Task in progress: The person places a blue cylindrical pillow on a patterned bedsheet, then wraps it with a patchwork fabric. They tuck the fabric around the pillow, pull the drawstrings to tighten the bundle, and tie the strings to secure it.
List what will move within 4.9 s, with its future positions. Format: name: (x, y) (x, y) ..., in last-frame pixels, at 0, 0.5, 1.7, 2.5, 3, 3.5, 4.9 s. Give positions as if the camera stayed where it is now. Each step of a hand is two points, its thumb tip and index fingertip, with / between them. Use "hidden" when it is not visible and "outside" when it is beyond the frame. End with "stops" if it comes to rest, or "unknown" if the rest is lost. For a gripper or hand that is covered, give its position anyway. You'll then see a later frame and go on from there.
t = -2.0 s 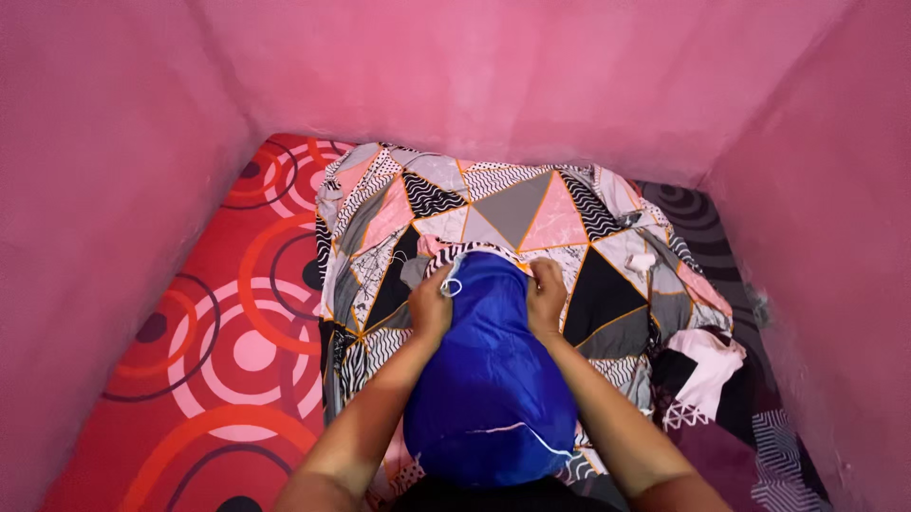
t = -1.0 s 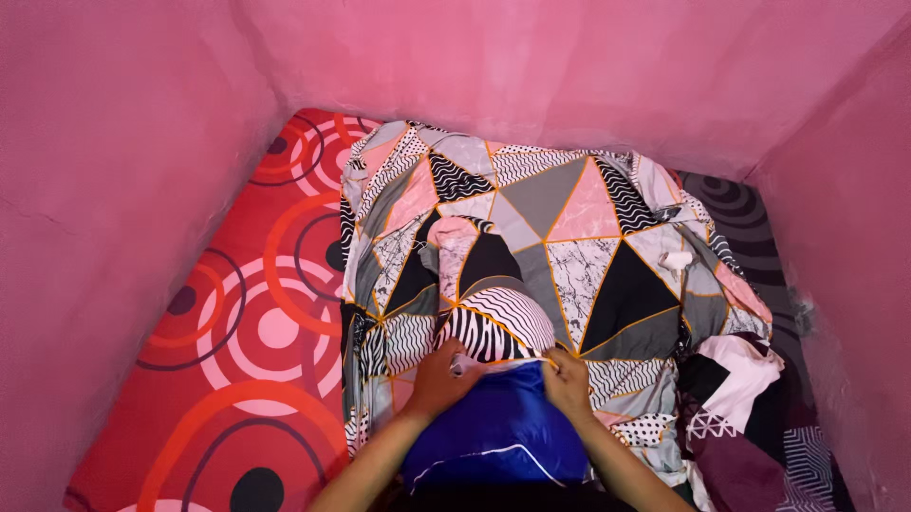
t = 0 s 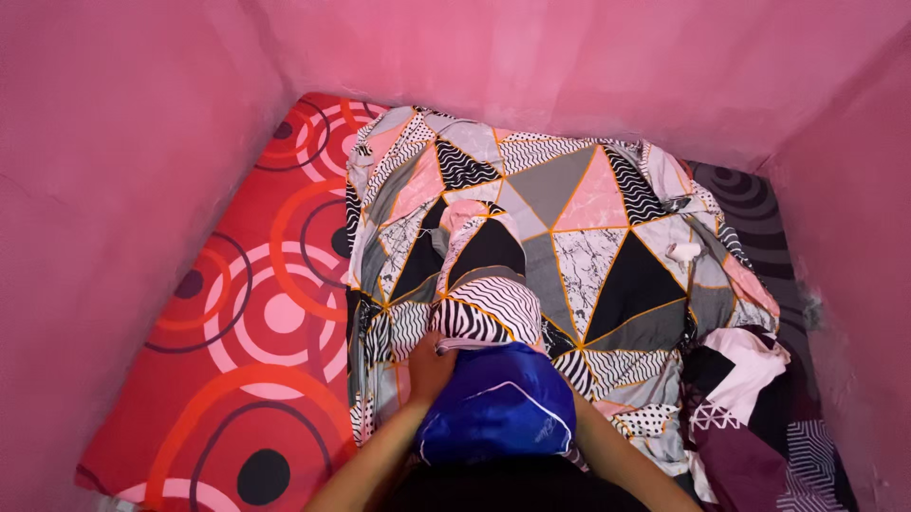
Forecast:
blue cylindrical pillow: (495, 401) (471, 363) (504, 378) (524, 399) (528, 383) (517, 380) (523, 401)
patchwork drawstring pillow cover: (485, 282) (463, 258) (492, 258) (502, 273) (527, 197) (505, 264) (528, 272)
left hand: (453, 347)/(445, 345) (479, 366)/(470, 365) (465, 308)/(470, 284) (544, 364)/(514, 343) (498, 363)/(479, 355) (489, 360)/(482, 363) (496, 341)/(492, 339)
right hand: (537, 356)/(525, 357) (508, 260)/(506, 276) (530, 305)/(542, 319) (548, 351)/(549, 348) (578, 294)/(568, 286) (562, 317)/(563, 315) (569, 344)/(566, 345)

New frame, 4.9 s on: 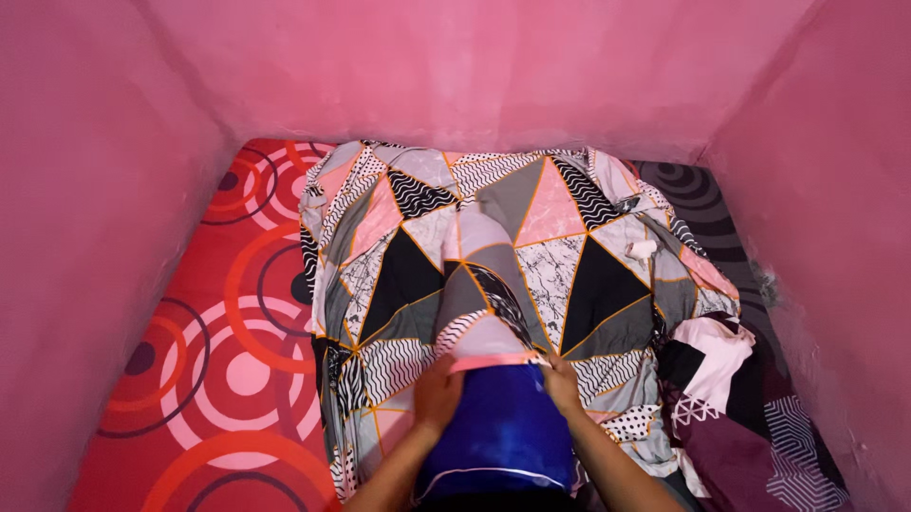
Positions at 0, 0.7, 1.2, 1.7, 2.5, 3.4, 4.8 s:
blue cylindrical pillow: (498, 424) (474, 444) (492, 451) (490, 436) (477, 417) (460, 396) (454, 446)
patchwork drawstring pillow cover: (484, 292) (474, 294) (475, 316) (482, 308) (435, 291) (430, 282) (426, 304)
left hand: (461, 368)/(457, 367) (469, 365)/(464, 365) (490, 399)/(480, 406) (480, 458)/(470, 403) (455, 382)/(447, 387) (407, 396)/(422, 384) (435, 400)/(434, 383)
right hand: (537, 356)/(534, 358) (480, 374)/(486, 364) (539, 395)/(541, 377) (545, 380)/(533, 374) (501, 362)/(504, 357) (476, 362)/(475, 362) (467, 396)/(458, 387)

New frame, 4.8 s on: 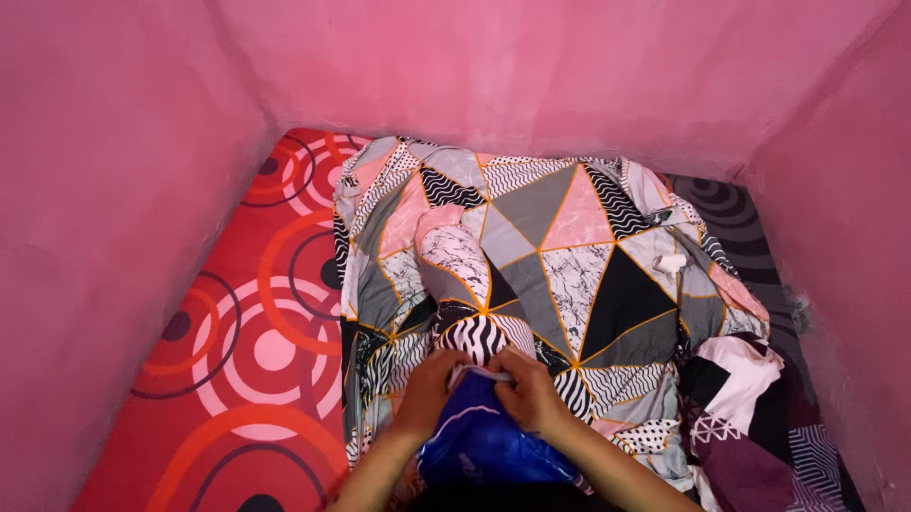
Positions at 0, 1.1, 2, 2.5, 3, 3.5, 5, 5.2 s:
blue cylindrical pillow: (484, 431) (505, 363) (517, 369) (528, 366) (510, 343) (529, 173) (580, 186) (599, 181)
patchwork drawstring pillow cover: (467, 292) (489, 254) (503, 260) (496, 266) (498, 259) (520, 326) (538, 304) (545, 305)
left hand: (467, 385)/(467, 369) (462, 334)/(449, 314) (476, 335)/(481, 328) (518, 361)/(498, 341) (475, 321)/(470, 317) (483, 243)/(481, 230) (525, 227)/(506, 196) (560, 298)/(557, 249)
right hand: (500, 384)/(492, 374) (555, 274)/(545, 280) (532, 368)/(551, 328) (551, 335)/(551, 326) (553, 366)/(544, 366) (621, 152)/(609, 171) (576, 276)/(583, 269) (573, 277)/(583, 265)

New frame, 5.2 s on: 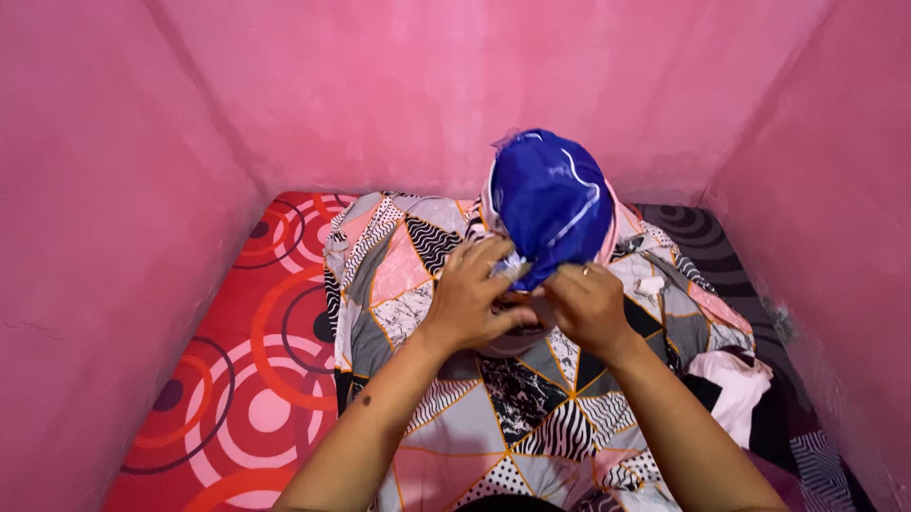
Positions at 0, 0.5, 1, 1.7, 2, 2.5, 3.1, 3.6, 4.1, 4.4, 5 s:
blue cylindrical pillow: (549, 206) (547, 176) (553, 167) (516, 215) (514, 214) (515, 302) (505, 312) (537, 277) (526, 272) (557, 312) (527, 324)
patchwork drawstring pillow cover: (515, 320) (519, 289) (527, 333) (510, 349) (506, 355) (505, 395) (491, 379) (486, 373) (495, 358) (508, 374) (503, 377)
left hand: (527, 312)/(520, 268) (503, 247)/(507, 241) (488, 210)/(467, 199) (435, 244)/(433, 247) (439, 256)/(430, 250) (416, 226)/(427, 231) (453, 244)/(463, 257) (511, 263)/(520, 268) (482, 248)/(481, 251) (544, 282)/(532, 237) (531, 313)/(548, 279)
right hand: (539, 293)/(545, 281) (538, 249)/(545, 234) (560, 209)/(572, 199) (575, 221)/(572, 208) (580, 260)/(584, 261) (525, 356)/(484, 324) (488, 344)/(479, 325) (483, 296)/(492, 262) (514, 281)/(500, 287) (504, 319)/(491, 331) (600, 308)/(588, 312)

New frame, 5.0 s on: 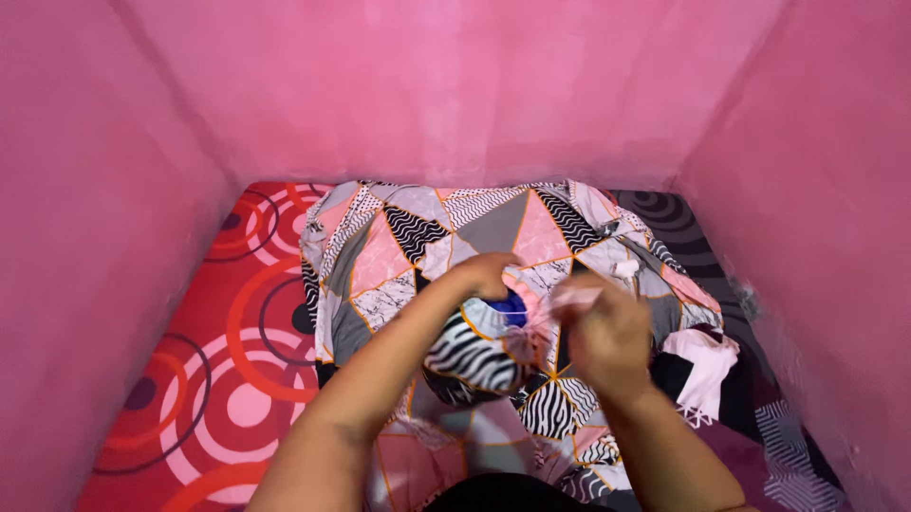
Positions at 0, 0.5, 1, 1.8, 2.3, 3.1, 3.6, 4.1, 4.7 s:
blue cylindrical pillow: (505, 309) (529, 319) (496, 323) (498, 328) (488, 320) (500, 321) (506, 317) (495, 314) (515, 323)
patchwork drawstring pillow cover: (484, 363) (491, 381) (472, 380) (473, 387) (472, 385) (483, 384) (494, 384) (479, 369) (488, 376)
left hand: (510, 297)/(525, 263) (527, 309)/(529, 311) (493, 301)/(494, 312) (492, 315)/(489, 318) (487, 311)/(486, 306) (500, 320)/(498, 319) (457, 296)/(465, 302) (408, 291)/(412, 299) (507, 316)/(512, 314)
right hand: (577, 291)/(565, 296) (556, 155)/(549, 169) (502, 309)/(508, 324) (501, 306)/(501, 300) (505, 311)/(500, 318) (509, 301)/(505, 307) (556, 290)/(551, 310) (567, 307)/(567, 318) (598, 294)/(588, 305)

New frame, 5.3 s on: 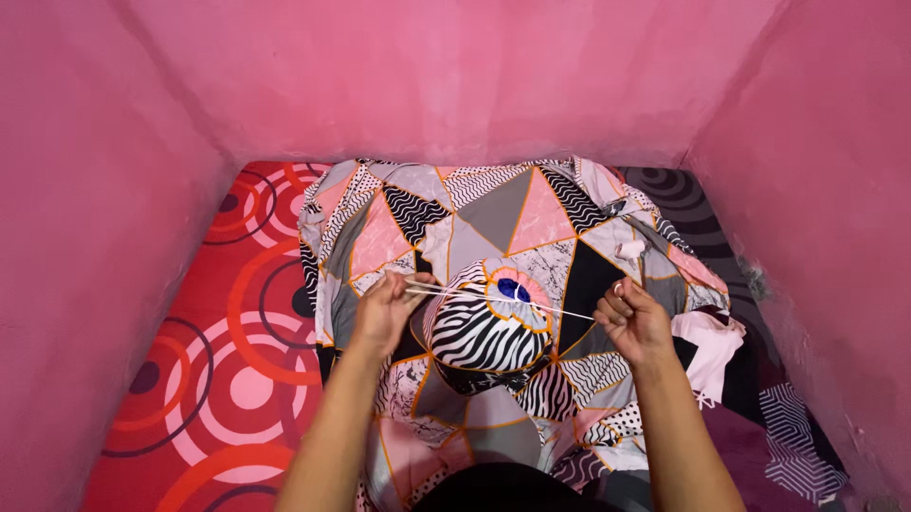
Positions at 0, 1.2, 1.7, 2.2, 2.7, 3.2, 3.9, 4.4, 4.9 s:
blue cylindrical pillow: (512, 292) (507, 306) (493, 310) (502, 321) hidden hidden (484, 319) hidden hidden
patchwork drawstring pillow cover: (488, 353) (486, 360) (477, 367) (473, 373) (479, 380) (455, 368) stops
left hand: (388, 271)/(395, 294) (493, 260)/(479, 236) (479, 323)/(473, 314) (503, 315)/(505, 324) (514, 336)/(524, 322) (480, 302)/(479, 313) (477, 307)/(481, 304) (474, 308)/(470, 298) (463, 311)/(466, 303)
right hand: (632, 277)/(622, 293) (547, 341)/(552, 336) (532, 342)/(537, 342) (530, 345)/(532, 348) (550, 290)/(548, 294) (491, 288)/(492, 280) (490, 309)/(486, 306) (475, 321)/(475, 316) (483, 315)/(483, 311)

